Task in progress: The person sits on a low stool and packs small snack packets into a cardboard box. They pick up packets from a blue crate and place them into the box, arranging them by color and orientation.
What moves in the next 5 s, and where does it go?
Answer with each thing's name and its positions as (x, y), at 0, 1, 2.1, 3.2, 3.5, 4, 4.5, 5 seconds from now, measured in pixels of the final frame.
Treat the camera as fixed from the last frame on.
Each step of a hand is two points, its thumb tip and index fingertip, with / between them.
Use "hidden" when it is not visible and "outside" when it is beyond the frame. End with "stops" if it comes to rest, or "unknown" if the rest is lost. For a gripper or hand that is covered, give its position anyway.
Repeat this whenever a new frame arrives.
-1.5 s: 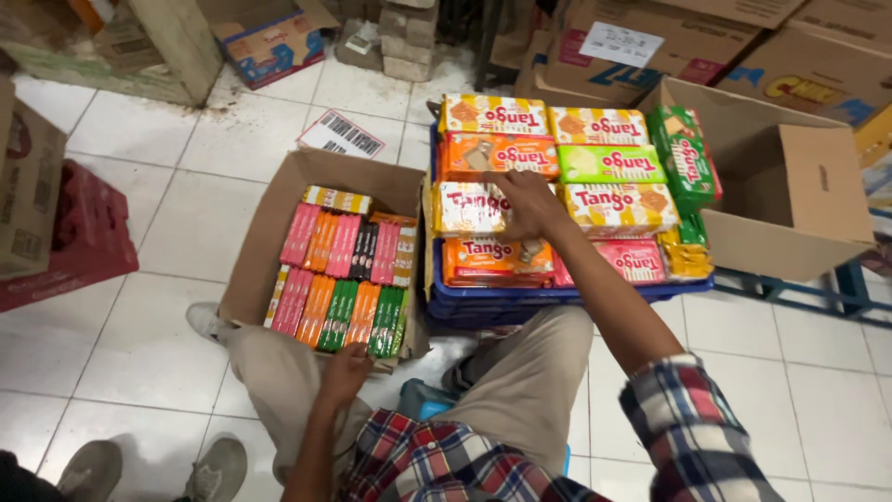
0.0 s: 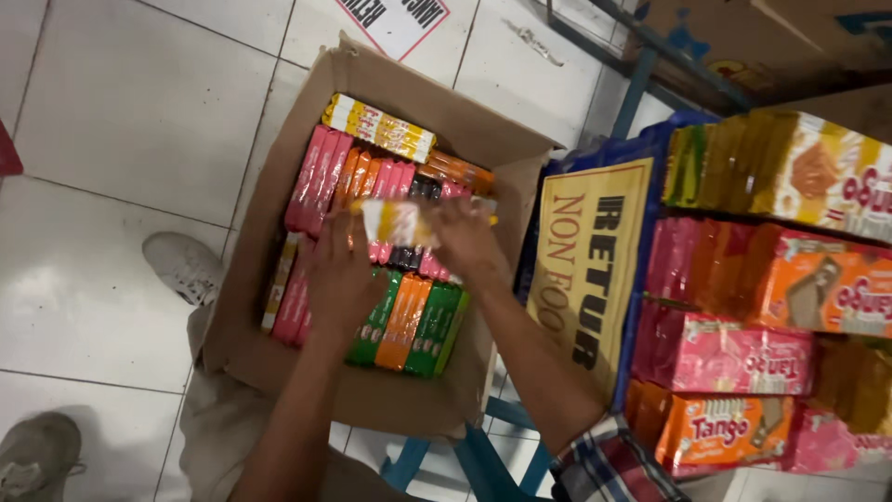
yellow-white Tango wafer packs: (421, 223) (470, 176) (443, 333) (468, 374) stops
orange Tango wafer packs: (822, 283) (822, 283) (822, 283) (822, 283) (822, 283) (807, 293) outside outside
left hand: (379, 279)/(361, 229) (366, 301)/(350, 259) (279, 342)/(253, 319) (456, 422)/(453, 411) (654, 438)/(657, 427) (751, 323)/(838, 267) (804, 421)/outside (561, 501)/(485, 407)
right hand: (437, 261)/(427, 217) (464, 182)/(465, 162) (428, 347)/(441, 320) (509, 498)/(491, 475) outside/(616, 489) (602, 488)/(608, 474) (611, 492)/(607, 471) outside/(556, 494)

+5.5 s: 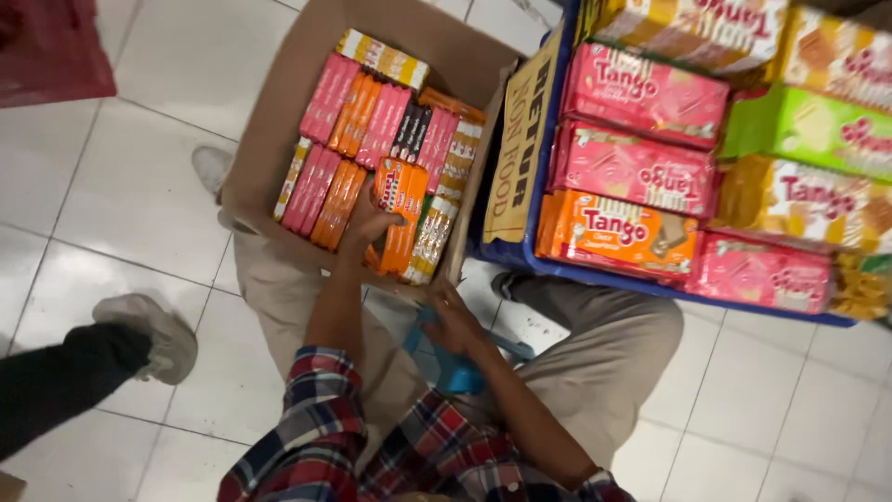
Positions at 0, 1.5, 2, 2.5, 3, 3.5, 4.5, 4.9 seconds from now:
yellow-white Tango wafer packs: (690, 25) (690, 25) outside outside (479, 232) (400, 242) (439, 38) (442, 34)
left hand: (403, 228)/(379, 175) (424, 278)/(416, 248) unknown
right hand: (419, 325)/(422, 284) (492, 288)/(492, 266) (643, 17)/outside (667, 47)/outside (518, 237)/(536, 159) (413, 287)/(375, 206) (440, 60)/(438, 56) (443, 76)/(433, 50)

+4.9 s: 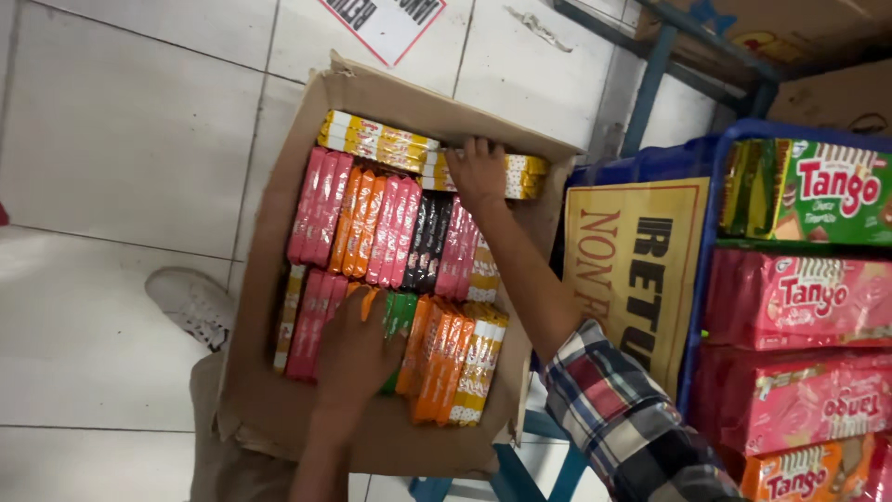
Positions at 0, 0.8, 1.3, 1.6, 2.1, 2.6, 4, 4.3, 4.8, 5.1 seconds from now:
yellow-white Tango wafer packs: (485, 173) (470, 176) (468, 193) (468, 193) (468, 193) (426, 162) (455, 175) stops
open cardboard box of snack packets: (394, 272) (394, 272) (396, 276) (389, 275) (381, 291) (374, 288) stops
left hand: (403, 339)/(386, 297) (365, 329)/(340, 289) (262, 346)/(257, 294) (225, 350)/(224, 299) (266, 354)/(258, 334) (361, 334)/(347, 304) (370, 352)/(358, 320) (375, 354)/(362, 323) stops
right hand: (465, 180)/(452, 154) (482, 202)/(464, 152) (480, 322)/(507, 289) (494, 358)/(528, 330) (477, 276)/(497, 247) (427, 149)/(437, 164) (428, 202)/(448, 166) (407, 203)/(426, 164) (393, 204)/(405, 165) (406, 210)/(428, 172)

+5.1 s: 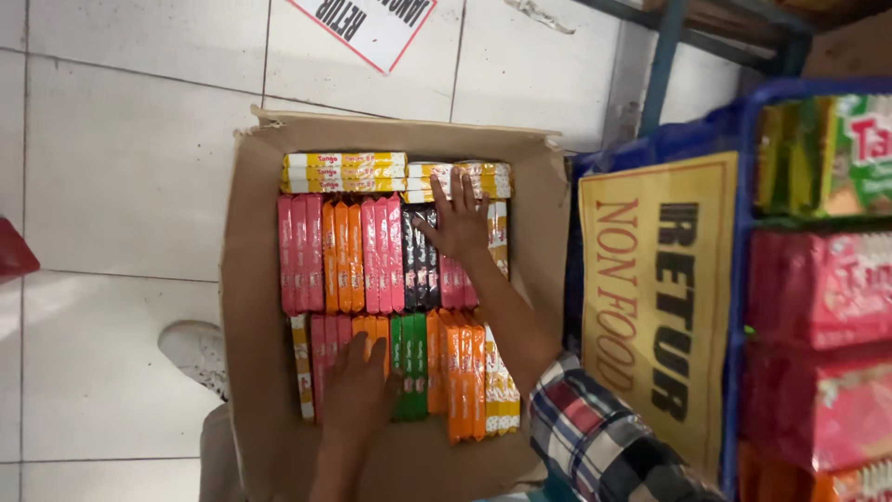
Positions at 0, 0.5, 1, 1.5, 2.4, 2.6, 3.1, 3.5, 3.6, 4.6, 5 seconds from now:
yellow-white Tango wafer packs: hidden outside outside outside outside outside outside outside (441, 477) (428, 402) (431, 416)
left hand: (396, 381)/(381, 347) (409, 393)/(403, 361) (496, 491)/(504, 458) outside/(484, 484) outside outside outside (483, 499)/(400, 471) (469, 472)/(392, 451) (462, 437)/(431, 396) (533, 495)/(511, 461)
right hand: (415, 223)/(434, 181) (447, 476)/(429, 449) outside outside outside outside outside outside outside outside outside

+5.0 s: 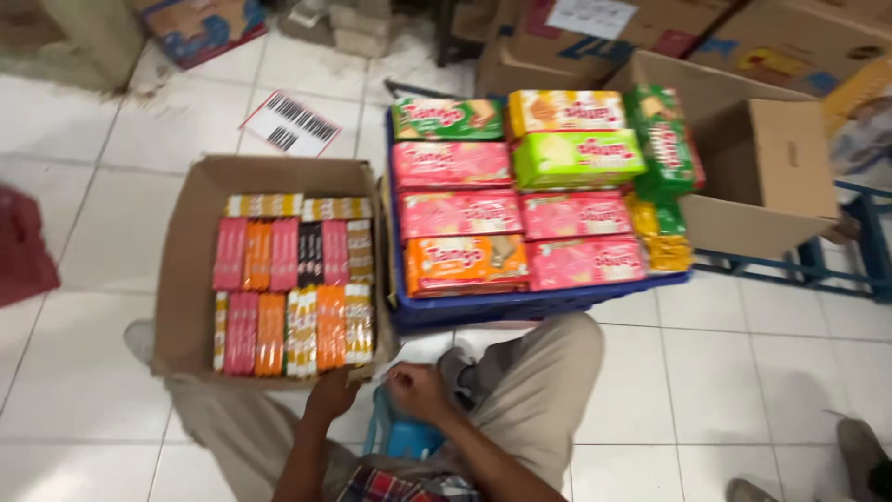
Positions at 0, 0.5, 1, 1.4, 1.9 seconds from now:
lime green Tango wafer packs: (578, 158) (580, 154) (560, 153) (502, 202) (309, 302)
left hand: (370, 378)/(362, 365) (395, 399)/(385, 376) (385, 385)/(373, 357) (376, 371)/(355, 334) (328, 350)/(274, 306)
right hand: (396, 378)/(388, 382) (566, 200)/(565, 128) (560, 195)/(560, 129) (499, 235)/(541, 127) (341, 304)/(371, 264)

